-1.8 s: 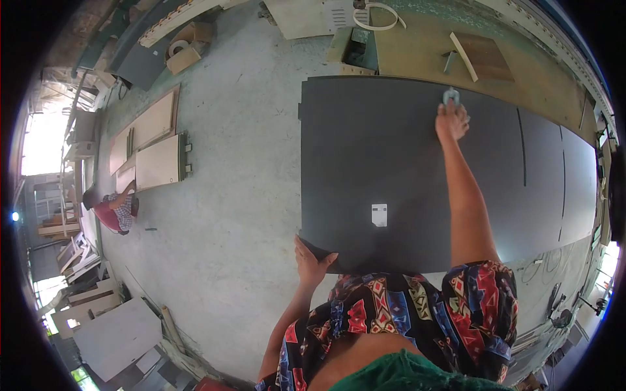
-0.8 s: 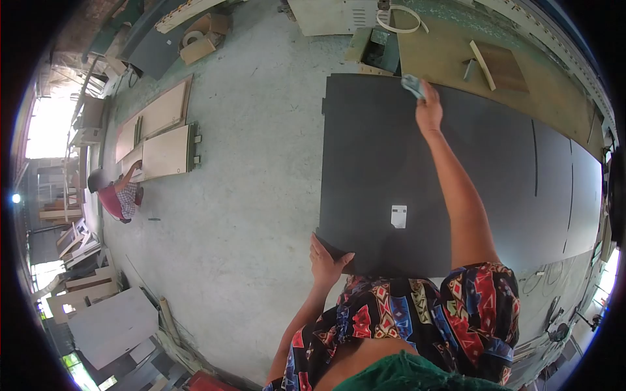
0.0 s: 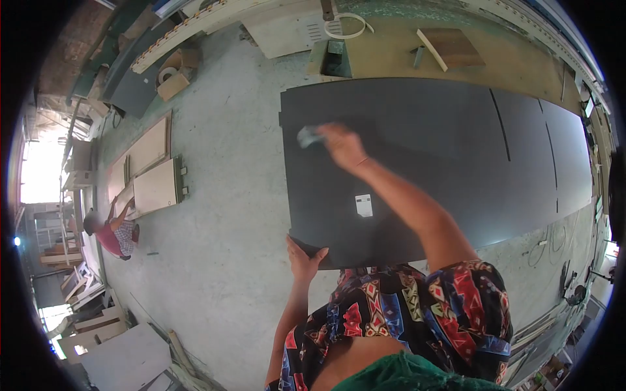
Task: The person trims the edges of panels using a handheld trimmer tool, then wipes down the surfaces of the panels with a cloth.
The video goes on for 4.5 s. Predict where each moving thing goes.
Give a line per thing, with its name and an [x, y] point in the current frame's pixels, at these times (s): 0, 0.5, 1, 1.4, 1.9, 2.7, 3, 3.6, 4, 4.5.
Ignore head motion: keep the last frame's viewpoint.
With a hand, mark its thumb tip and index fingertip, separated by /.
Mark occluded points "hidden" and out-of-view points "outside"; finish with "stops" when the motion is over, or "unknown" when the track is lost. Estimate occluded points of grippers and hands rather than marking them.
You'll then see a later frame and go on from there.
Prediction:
light blue-grey cloth: [312, 136] [427, 112] [296, 188] [317, 276] [391, 195] [352, 154] [352, 145] [508, 219] [469, 195] [448, 200]
left hand: [328, 250]/[287, 236] [324, 249]/[285, 233] [299, 243]/[276, 235] [278, 240]/[270, 236] [328, 225]/[296, 204] [329, 239]/[291, 208] [325, 239]/[288, 208] [327, 236]/[290, 206] [328, 233]/[291, 204] unknown
right hand: [334, 141]/[324, 133] [418, 121]/[423, 112] [299, 207]/[293, 193] [325, 275]/[314, 275] [397, 216]/[394, 202] [360, 172]/[355, 159] [359, 163]/[356, 149] [500, 222]/[504, 217] [456, 199]/[467, 194] [433, 211]/[447, 200]

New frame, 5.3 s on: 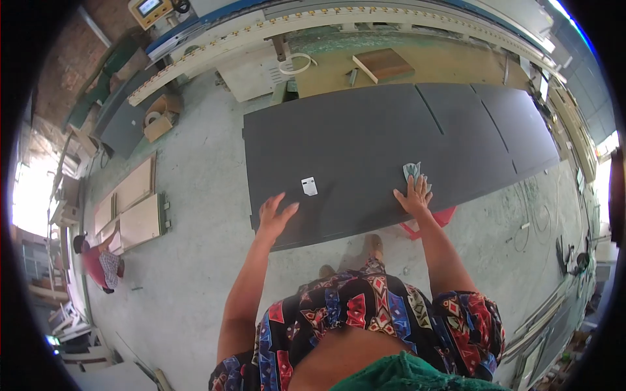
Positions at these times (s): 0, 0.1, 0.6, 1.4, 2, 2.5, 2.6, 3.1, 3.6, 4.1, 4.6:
light blue-grey cloth: [412, 171] [412, 169] [413, 161] [419, 156] [452, 158] [473, 160] [480, 164] [444, 163] [446, 141] [378, 186] [438, 133]
left hand: [295, 209]/[282, 195] [322, 190]/[315, 168] [584, 186]/[562, 100] unknown

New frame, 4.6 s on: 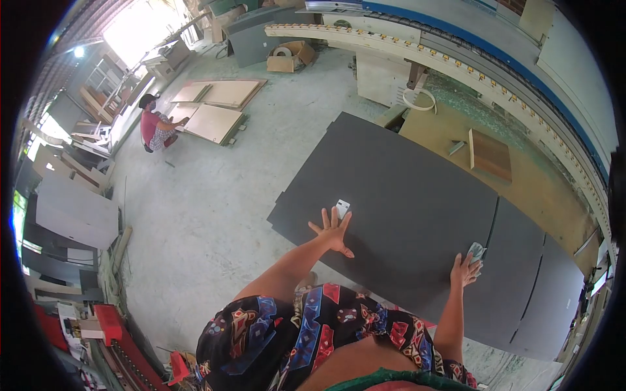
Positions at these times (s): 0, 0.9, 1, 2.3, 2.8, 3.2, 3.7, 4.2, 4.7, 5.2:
light blue-grey cloth: [475, 254] [339, 198] [339, 198] hidden [340, 188] [376, 242] [364, 220] [351, 230] [395, 254] [394, 253]
left hand: [352, 257]/[347, 212] [119, 272]/[127, 263] [109, 275]/[110, 272] [114, 220]/[114, 207] [281, 209]/[290, 183] [296, 222]/[310, 188] [298, 224]/[310, 187] [293, 214]/[306, 180] [286, 195]/[299, 161] [285, 189]/[295, 157]
right hand: [456, 255]/[470, 251] [325, 218]/[336, 201] [325, 218]/[337, 200] unknown

